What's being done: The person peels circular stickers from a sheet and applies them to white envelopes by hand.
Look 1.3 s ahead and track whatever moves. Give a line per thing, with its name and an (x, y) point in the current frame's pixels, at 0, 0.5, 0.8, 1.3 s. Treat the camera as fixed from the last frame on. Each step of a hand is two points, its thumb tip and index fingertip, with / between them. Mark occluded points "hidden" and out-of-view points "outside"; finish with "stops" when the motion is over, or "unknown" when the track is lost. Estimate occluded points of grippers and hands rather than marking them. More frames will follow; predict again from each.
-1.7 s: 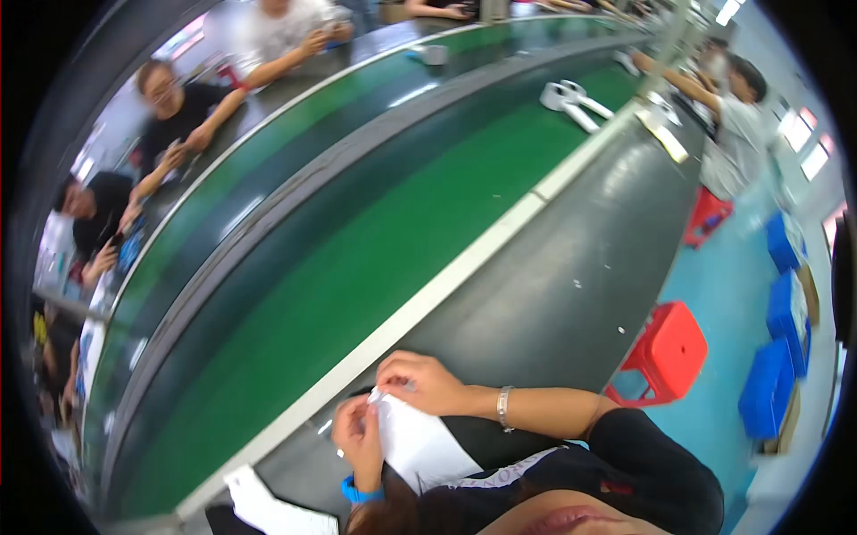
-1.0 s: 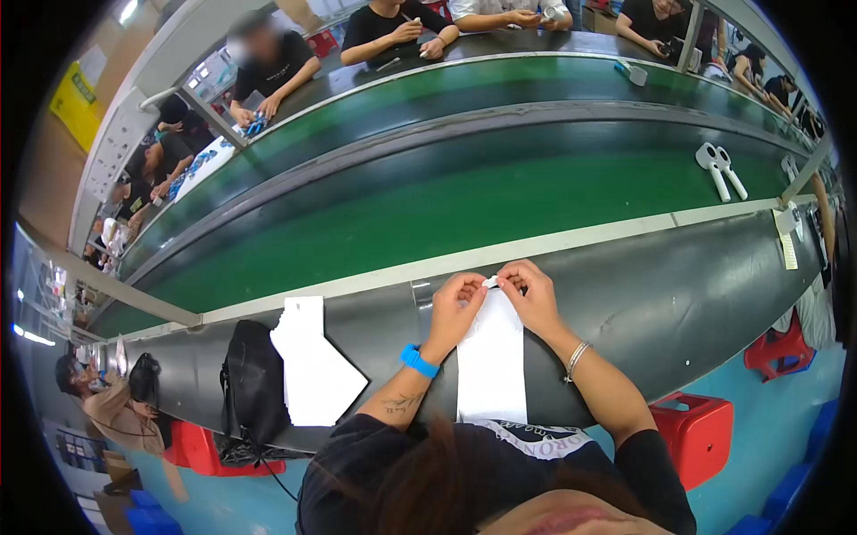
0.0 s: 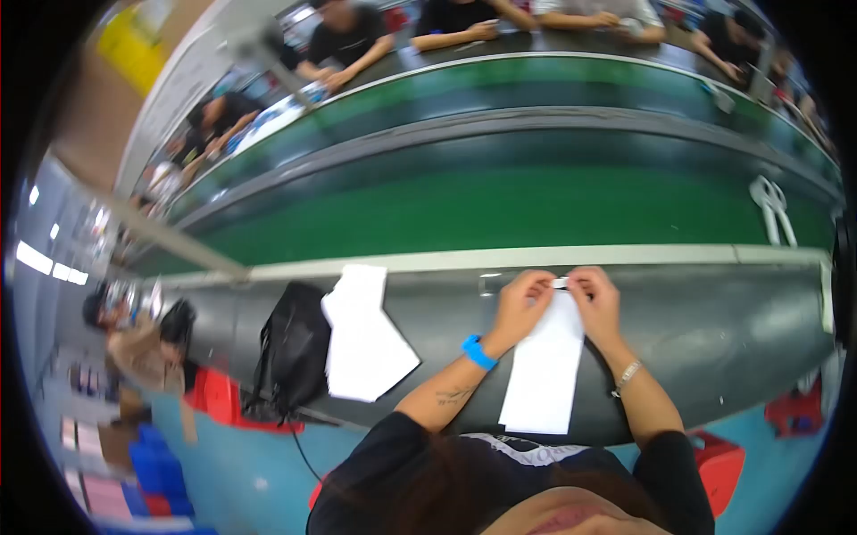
small rolled white paper scrap: (560, 282) (560, 284) (575, 274) hidden
right hand: (569, 282)/(572, 279) (572, 284)/(574, 282) (585, 278)/(587, 272) (741, 222)/(772, 221)

